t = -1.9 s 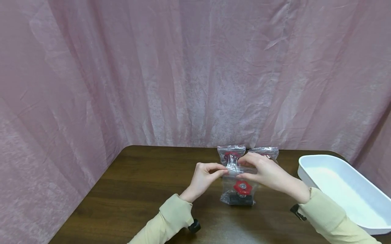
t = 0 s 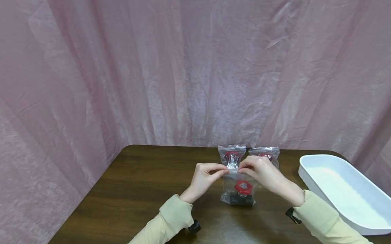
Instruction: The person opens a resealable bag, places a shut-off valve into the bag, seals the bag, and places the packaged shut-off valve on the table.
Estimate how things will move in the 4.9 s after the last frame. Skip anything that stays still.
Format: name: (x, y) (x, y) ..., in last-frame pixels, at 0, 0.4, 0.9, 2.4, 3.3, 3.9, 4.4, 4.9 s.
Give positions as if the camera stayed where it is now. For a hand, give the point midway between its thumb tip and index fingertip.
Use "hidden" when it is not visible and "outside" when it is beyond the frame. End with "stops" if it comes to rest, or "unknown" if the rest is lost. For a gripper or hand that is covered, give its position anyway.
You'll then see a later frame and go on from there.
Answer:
right hand: (237, 171) (237, 170) (237, 170) (240, 170) (241, 170) (246, 172) (246, 172) (251, 173)

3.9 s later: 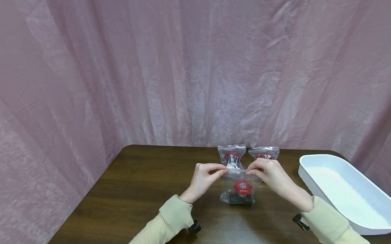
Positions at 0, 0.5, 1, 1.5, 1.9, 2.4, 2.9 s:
right hand: (246, 172) (245, 172) (251, 173) (251, 173) (253, 171) (259, 174) (257, 172)

